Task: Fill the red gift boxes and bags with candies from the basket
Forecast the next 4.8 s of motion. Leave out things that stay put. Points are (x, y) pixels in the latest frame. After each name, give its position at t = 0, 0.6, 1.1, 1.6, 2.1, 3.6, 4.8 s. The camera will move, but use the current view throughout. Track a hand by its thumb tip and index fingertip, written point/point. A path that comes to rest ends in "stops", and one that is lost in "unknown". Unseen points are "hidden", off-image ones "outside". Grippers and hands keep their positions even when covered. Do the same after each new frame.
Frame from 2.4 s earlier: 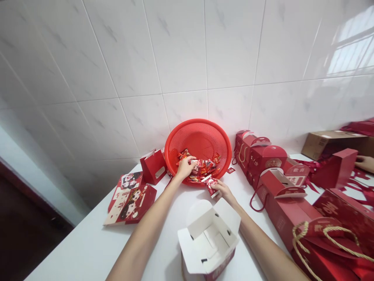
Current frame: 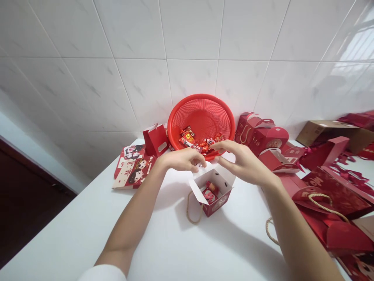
red gift box with rope handles: (213, 193) (211, 193) (213, 192) (219, 189) (217, 187) (252, 186) (319, 137)
left hand: (197, 171)/(205, 170) (199, 191)/(210, 167) (211, 186)/(214, 156) (224, 177)/(226, 169) (220, 183)/(224, 167) (252, 162)/(255, 138) (325, 82)/(320, 73)
right hand: (218, 157)/(210, 152) (232, 186)/(233, 166) (225, 204)/(221, 184) (225, 188)/(227, 173) (232, 179)/(230, 174) (256, 161)/(245, 136) (182, 229)/(189, 230)

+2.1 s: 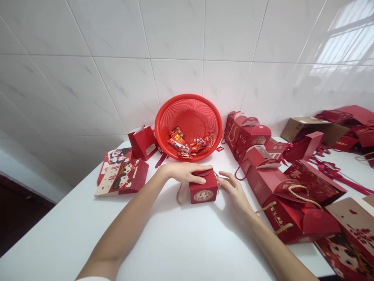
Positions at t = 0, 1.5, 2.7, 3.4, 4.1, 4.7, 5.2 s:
red gift box with rope handles: (203, 187) (233, 184) (288, 133) (279, 144) (276, 149) (279, 149) (274, 146)
left hand: (206, 182)/(212, 167) (234, 160)/(237, 137) (295, 83)/(290, 74) (298, 111)/(297, 104) (287, 153)/(278, 134) (291, 147)/(280, 142) (286, 141)/(275, 133)
right hand: (218, 178)/(217, 173) (235, 159)/(227, 135) (168, 233)/(176, 234) (165, 235)/(167, 227) (168, 234)/(172, 231) (165, 233)/(175, 231) (165, 233)/(175, 235)

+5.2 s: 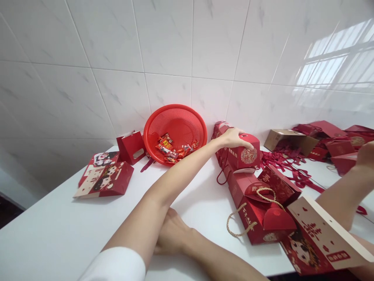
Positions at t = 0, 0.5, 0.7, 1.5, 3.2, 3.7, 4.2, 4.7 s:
red gift box with rope handles: (245, 153) (245, 151) (245, 151) (245, 157) (238, 158) stops
cream and red gift bag with cartoon couple: (105, 180) (105, 180) (105, 180) (105, 180) (108, 181) (135, 203) (145, 205) (149, 222)
left hand: (254, 149)/(247, 142) (253, 149)/(248, 138) (251, 152)/(249, 141) (252, 159)/(247, 145) (102, 180)/(102, 176) (138, 174)/(139, 170) (166, 178)/(173, 169) (162, 185)/(171, 174)
right hand: (139, 234)/(150, 236) (137, 233)/(150, 236) (139, 234)/(150, 241) (143, 241)/(142, 236) (152, 227)/(147, 232) (167, 191)/(168, 185) (159, 200)/(164, 185) (177, 186)/(168, 184)

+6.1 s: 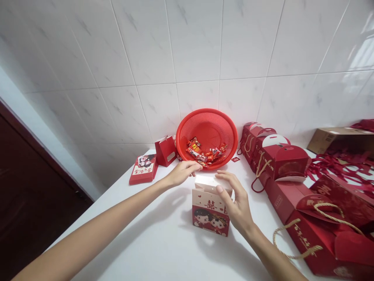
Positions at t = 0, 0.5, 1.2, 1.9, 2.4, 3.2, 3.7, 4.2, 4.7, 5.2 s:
red and gold candy packet: hidden hidden (202, 152) (216, 162) (222, 171) (218, 172) hidden hidden hidden hidden
red snack packet with orange picture: hidden hidden hidden hidden hidden hidden (197, 147) (226, 173) (229, 173) (231, 172)
left hand: (200, 166)/(202, 172) (200, 166)/(201, 156) (202, 146)/(202, 145) (212, 155)/(211, 151) (217, 176)/(217, 169) (213, 171)/(210, 163) (198, 149)/(199, 140) (218, 163)/(220, 159) (211, 163)/(212, 158) (208, 155)/(209, 156)
right hand: (218, 186)/(215, 179) (219, 195)/(219, 180) (221, 190)/(220, 179) (238, 166)/(232, 166) (231, 170)/(232, 168) (223, 176)/(225, 174) (225, 178)/(225, 174) (230, 171)/(230, 171) (232, 170)/(234, 170) (234, 170)/(234, 170)

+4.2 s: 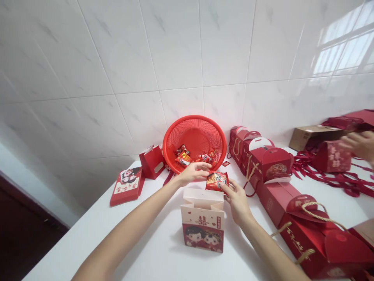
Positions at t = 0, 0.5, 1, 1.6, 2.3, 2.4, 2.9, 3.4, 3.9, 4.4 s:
red snack packet with orange picture: (217, 181) (220, 181) (221, 180) (222, 180) (224, 180) (222, 180) (222, 181) (221, 178) (217, 179) (208, 200)
slim red candy with yellow lettering: hidden hidden (197, 163) (199, 163) (190, 192) (191, 192) (195, 192) hidden hidden hidden
left hand: (208, 172)/(209, 166) (201, 171)/(202, 165) (197, 163)/(199, 164) (199, 156)/(202, 157) (197, 197)/(199, 187) (196, 197)/(201, 188) (197, 195)/(210, 184) (193, 200)/(200, 199) (194, 210)/(203, 194) (198, 213)/(205, 188)
right hand: (220, 180)/(220, 179) (222, 179)/(224, 177) (224, 178)/(225, 178) (224, 179)/(224, 179) (226, 180)/(230, 183) (226, 181)/(229, 182) (225, 182)/(226, 180) (224, 180)/(226, 177) (223, 185)/(225, 170) (214, 200)/(208, 189)

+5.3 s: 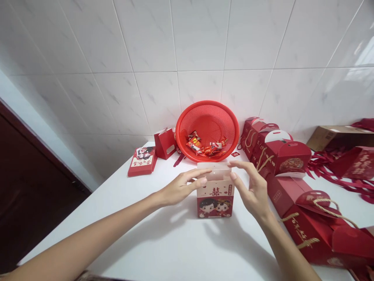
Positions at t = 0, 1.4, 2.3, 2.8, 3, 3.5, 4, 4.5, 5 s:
cream and red gift bag with cartoon couple: (215, 195) (212, 192) outside (326, 182) (332, 182) (329, 179) stops
red gift bag with bride and groom picture: (143, 161) (143, 161) (143, 161) (143, 161) (143, 161) (143, 161) (143, 157) (175, 178) (203, 188)
left hand: (208, 180)/(214, 170) (200, 179)/(202, 178) outside (332, 172)/(341, 168) (341, 170)/(345, 164) (212, 134)/(215, 134) (155, 168)/(139, 157) (175, 157)/(170, 174) (203, 166)/(195, 170)
right hand: (231, 173)/(229, 165) (223, 180)/(220, 179) (220, 186)/(220, 180) unknown

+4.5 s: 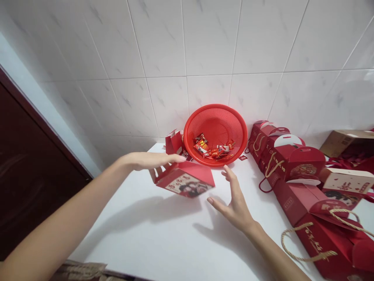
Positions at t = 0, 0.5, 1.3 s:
red gift bag with bride and groom picture: (187, 180) (213, 191) (212, 188)
left hand: (186, 160)/(180, 175) (213, 169)/(204, 173) (212, 157)/(205, 170)
right hand: (210, 196)/(223, 167) (215, 190)/(217, 178) (214, 192)/(217, 175)

